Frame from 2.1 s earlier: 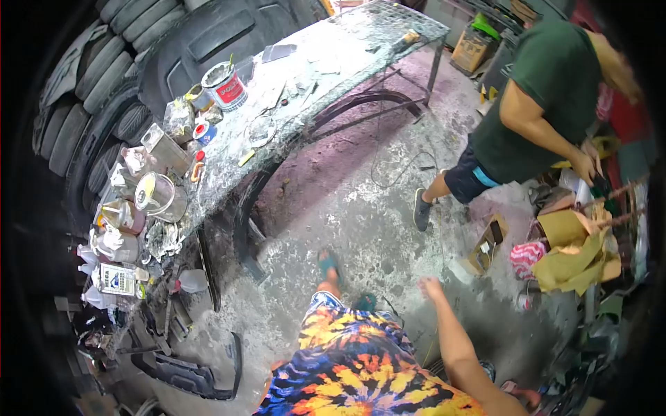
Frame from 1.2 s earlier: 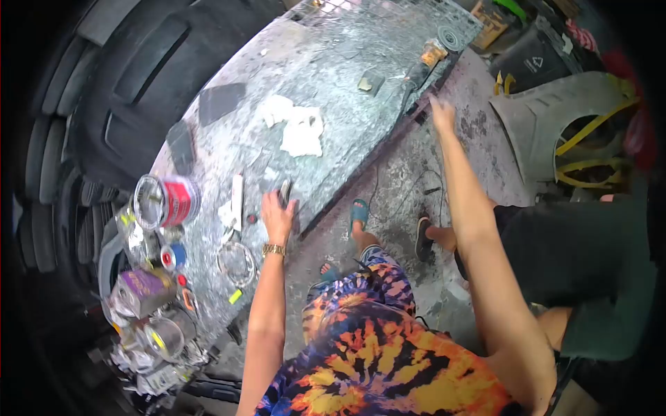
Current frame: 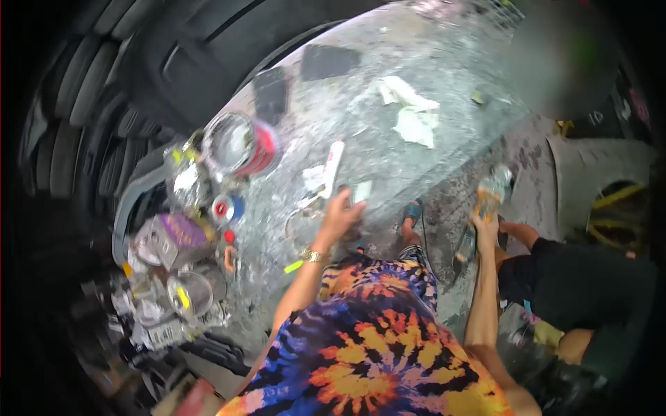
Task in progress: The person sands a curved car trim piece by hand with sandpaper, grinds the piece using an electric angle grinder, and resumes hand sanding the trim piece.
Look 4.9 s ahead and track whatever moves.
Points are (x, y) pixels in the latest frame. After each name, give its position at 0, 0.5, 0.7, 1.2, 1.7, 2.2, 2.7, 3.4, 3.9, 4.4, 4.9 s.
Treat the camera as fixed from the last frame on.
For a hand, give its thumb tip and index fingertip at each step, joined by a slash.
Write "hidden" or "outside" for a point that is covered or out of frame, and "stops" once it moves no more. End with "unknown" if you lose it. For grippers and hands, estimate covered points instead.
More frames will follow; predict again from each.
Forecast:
orange and gray angle grinder: (486, 205) (441, 264) (445, 259) (472, 240) (471, 227) (468, 232) (484, 214) (477, 208) (469, 212) (460, 257) (414, 321)
bunch of sandpaper pieces with small sanding block: (359, 194) (338, 206) (399, 180) (423, 189) (342, 225) (348, 177) (341, 175) (331, 172) (362, 186) (349, 181) (424, 305)
left hand: (362, 204)/(360, 196) (359, 215)/(341, 192) (407, 184)/(404, 172) (426, 216)/(424, 209) (347, 234)/(341, 228) (351, 184)/(346, 185) (378, 185)/(375, 181) (342, 190)/(336, 187) (361, 194)/(357, 197) (350, 187)/(348, 191) (384, 257)/(385, 252)
right hand: (472, 213)/(479, 203) (430, 273)/(445, 261) (434, 268)/(449, 258) (461, 246)/(468, 237) (466, 240)/(470, 233) (458, 240)/(465, 234) (478, 220)/(481, 217) (471, 218)/(472, 214) (463, 223)/(465, 218) (449, 264)/(457, 258) (403, 332)/(417, 326)

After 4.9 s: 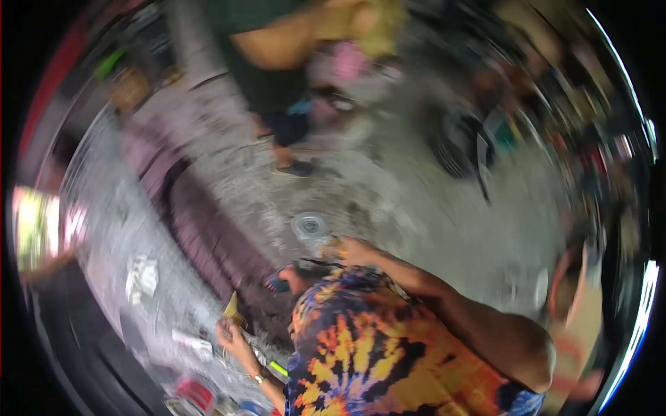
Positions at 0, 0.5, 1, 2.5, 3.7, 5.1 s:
orange and gray angle grinder: (333, 249) (437, 273) (521, 273) (501, 196) (493, 179) (494, 187)
bunch of sandpaper pieces with small sanding block: (232, 312) (337, 234) (409, 218) (445, 215) stops
left hand: (237, 318)/(235, 316) (349, 226)/(345, 227) (424, 211)/(418, 208) (449, 209)/(446, 207) (457, 257)/(452, 257) (464, 189)/(467, 185)
right hand: (348, 258)/(344, 239) (432, 283)/(439, 274) (517, 275)/(522, 271) (499, 198)/(499, 195) (493, 181)/(491, 180) (494, 188)/(492, 188)

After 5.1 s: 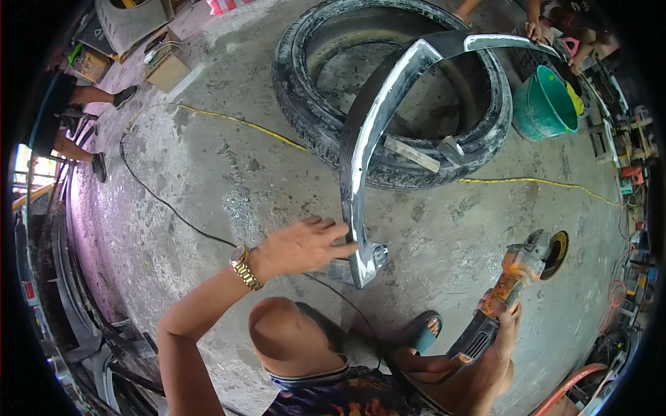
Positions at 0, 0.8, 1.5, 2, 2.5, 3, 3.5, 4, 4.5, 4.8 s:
orange and gray angle grinder: (506, 289) (494, 294) (475, 273) (509, 285) (529, 256) (517, 271) (522, 303) (513, 320) (485, 329) (485, 329)
left hand: (329, 249)/(356, 239) (330, 251)/(353, 241) (455, 338)/(439, 305) (481, 353)/(472, 321) unknown
right hand: (500, 298)/(500, 288) (486, 306)/(489, 291) (457, 284)/(470, 266) (543, 287)/(508, 256) (542, 247)/(524, 230) (531, 261)/(518, 242) (544, 292)/(533, 273) (537, 301)/(528, 295) (505, 318)/(496, 315) (501, 317)/(494, 317)

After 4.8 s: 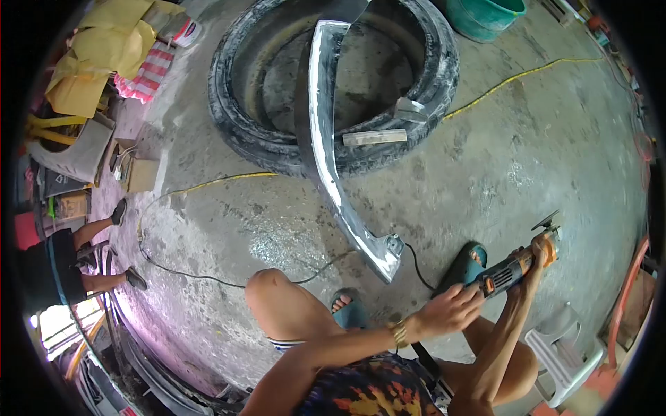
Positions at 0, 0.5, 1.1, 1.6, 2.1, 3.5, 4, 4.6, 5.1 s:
orange and gray angle grinder: (523, 263) (507, 231) (470, 230) (453, 237) (416, 241) (387, 253) stops
left hand: (474, 310)/(476, 303) (334, 212)/(363, 210) (322, 217)/(360, 208) (318, 229)/(356, 213) (373, 251)/(325, 210) unknown
right hand: (537, 242)/(532, 243) (515, 207)/(508, 204) (450, 232)/(461, 218) (431, 248)/(442, 221) (393, 254)/(412, 225) (365, 262)/(395, 244) (365, 262)/(394, 243) (369, 265)/(390, 238) (370, 266)/(392, 239)

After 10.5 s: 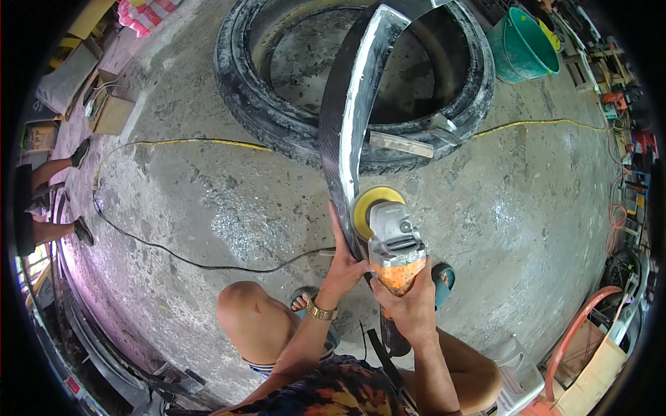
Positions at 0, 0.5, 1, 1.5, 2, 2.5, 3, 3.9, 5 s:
orange and gray angle grinder: (398, 272) (398, 273) (398, 273) (398, 274) (397, 274) (400, 276) (449, 286) (459, 278) (400, 269)
right hand: (375, 281)/(401, 256) (376, 280)/(402, 256) (375, 281)/(402, 257) (374, 282)/(400, 258) (374, 283)/(401, 258) (376, 285)/(402, 259) (431, 286)/(449, 276) (437, 280)/(460, 263) (375, 275)/(408, 259)

